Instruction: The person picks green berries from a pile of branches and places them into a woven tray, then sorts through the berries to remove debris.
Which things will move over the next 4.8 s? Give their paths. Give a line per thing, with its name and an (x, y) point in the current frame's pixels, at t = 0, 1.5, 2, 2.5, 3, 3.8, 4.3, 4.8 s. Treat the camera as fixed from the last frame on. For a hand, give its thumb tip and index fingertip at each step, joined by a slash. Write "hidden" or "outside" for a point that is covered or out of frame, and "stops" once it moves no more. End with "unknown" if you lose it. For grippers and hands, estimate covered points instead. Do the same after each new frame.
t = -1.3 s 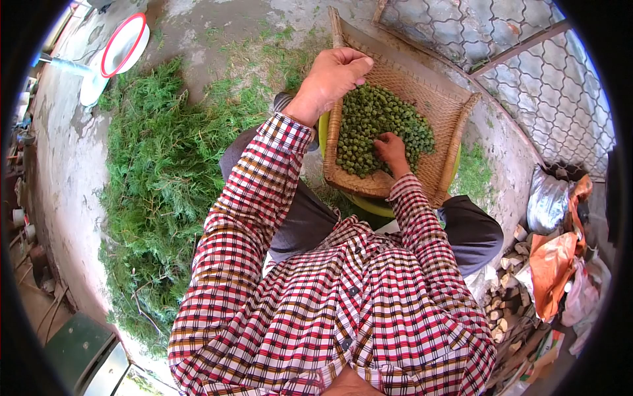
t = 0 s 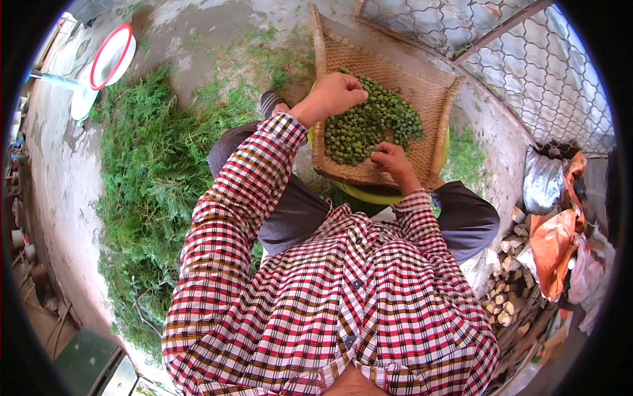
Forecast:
small green berry: hidden hidden hidden (367, 155) (376, 138) hidden hidden hidden
left hand: (365, 94)/(358, 96) (352, 142)/(351, 140) (375, 110)/(370, 109) (375, 114)/(370, 112) (372, 136)/(373, 134) (379, 115)/(376, 117) (380, 94)/(378, 98) (383, 102)/(381, 106)
right hand: (374, 154)/(375, 156) (413, 180)/(416, 177) (365, 159)/(368, 153) (367, 155)/(369, 154) (378, 140)/(377, 140) (403, 174)/(406, 169) (367, 144)/(372, 145) (372, 133)/(377, 129)

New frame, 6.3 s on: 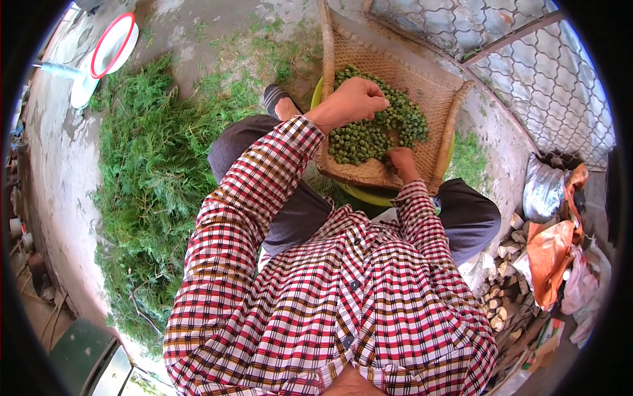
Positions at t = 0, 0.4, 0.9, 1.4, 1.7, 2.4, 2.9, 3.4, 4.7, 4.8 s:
left hand: (386, 103)/(381, 108) (387, 104)/(382, 109) (387, 105)/(381, 110) (386, 106)/(379, 111) (385, 106)/(377, 110) (360, 107)/(352, 110) (338, 107)/(337, 110) (324, 98)/(326, 104) (270, 104)/(283, 108) (273, 103)/(287, 108)
right hand: (387, 152)/(388, 157) (386, 150)/(387, 155) (389, 146)/(390, 150) (381, 151)/(383, 149) (383, 150)/(386, 151) (439, 178)/(438, 176) (460, 182)/(458, 182) (482, 203)/(481, 201) (514, 162)/(510, 158) (513, 160)/(510, 155)

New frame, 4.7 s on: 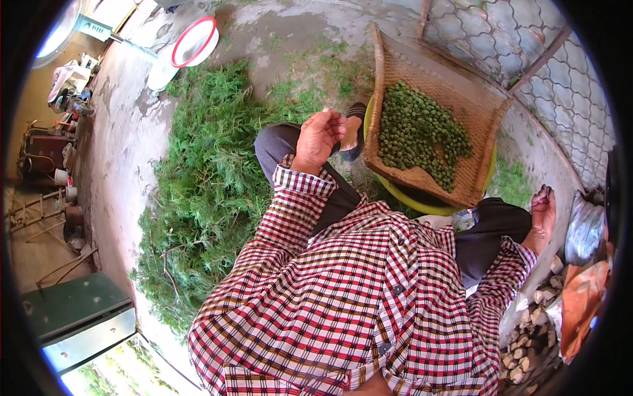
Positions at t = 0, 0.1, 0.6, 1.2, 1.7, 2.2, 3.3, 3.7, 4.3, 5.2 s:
left hand: (326, 108)/(336, 114) (328, 108)/(341, 114) (409, 122)/(411, 129) (444, 128)/(442, 139) (437, 129)/(434, 139) (412, 131)/(410, 139) (402, 139)/(400, 147) (404, 134)/(401, 141) (409, 135)/(409, 134) (416, 128)/(415, 119)
right hand: (550, 192)/(547, 188) (550, 190)/(547, 185) (548, 178)/(545, 173) (553, 189)/(549, 183) (553, 208)/(550, 203) (536, 220)/(537, 214) (554, 174)/(552, 171) (545, 104)/(539, 101) (516, 82)/(506, 82) (522, 82)/(512, 82)

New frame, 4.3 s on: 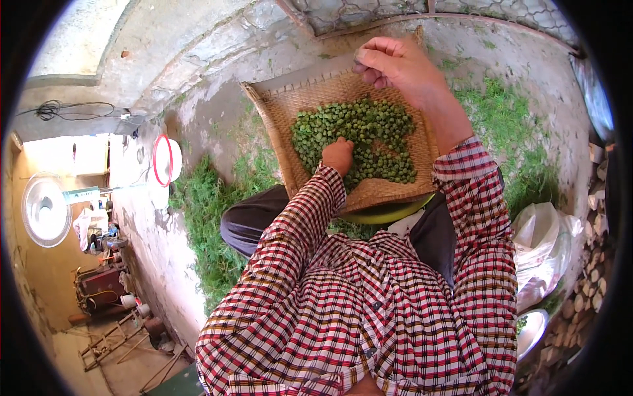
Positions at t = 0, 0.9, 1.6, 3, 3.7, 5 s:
left hand: (346, 152)/(347, 148) (348, 141)/(344, 131) (344, 138)/(344, 139) (347, 167)/(353, 161) (354, 177)/(354, 173) (324, 204)/(322, 194)
right hand: (360, 53)/(356, 59) (364, 48)/(360, 55) (366, 45)/(362, 52) (368, 47)/(364, 52) (405, 31)/(396, 31) (365, 148)/(360, 144)

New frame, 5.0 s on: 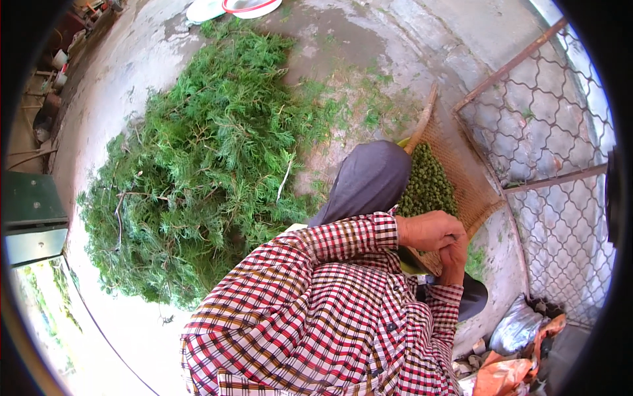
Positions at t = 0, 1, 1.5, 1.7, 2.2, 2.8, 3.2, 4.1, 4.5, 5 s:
small green berry: hidden hidden (324, 129) (342, 95) (463, 177) (445, 189) hidden hidden hidden hidden
left hand: (453, 242)/(462, 239) (337, 151)/(337, 150) (321, 133)/(323, 128) (337, 94)/(340, 89) (462, 168)/(464, 168) (445, 186)/(444, 184) (430, 189)/(430, 187) (436, 185)/(431, 180) (439, 181)/(434, 177) (446, 173)/(440, 171)
right hand: (453, 225)/(449, 218) (471, 267)/(469, 264) (461, 261)/(458, 258) (460, 256)/(456, 252) (444, 206)/(454, 197) (444, 194)/(444, 193) (460, 221)/(457, 222) (387, 218)/(393, 217) (404, 215)/(405, 218) (401, 194)/(404, 196)

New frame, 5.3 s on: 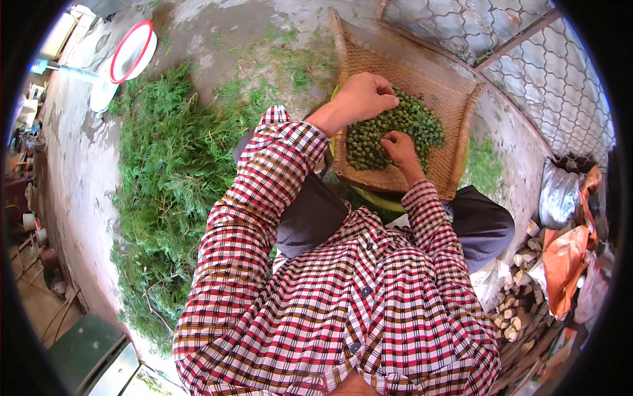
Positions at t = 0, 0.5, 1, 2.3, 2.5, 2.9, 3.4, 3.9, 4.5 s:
small green berry: hidden hidden hidden (406, 154) (409, 153) (404, 131) hidden hidden hidden
left hand: (394, 102)/(389, 101) (394, 103)/(388, 102) (394, 100)/(388, 100) (393, 100)/(388, 97) (396, 100)/(388, 100) (402, 128)/(402, 125) (390, 139)/(393, 140) (400, 97)/(398, 96) (399, 91)/(396, 90)
right hand: (382, 142)/(385, 145) (467, 157)/(464, 155) (447, 144)/(445, 144) (405, 152)/(405, 156) (410, 152)/(411, 156) (409, 133)/(408, 135) (458, 139)/(456, 143) (396, 137)/(395, 134) (355, 129)/(356, 120)

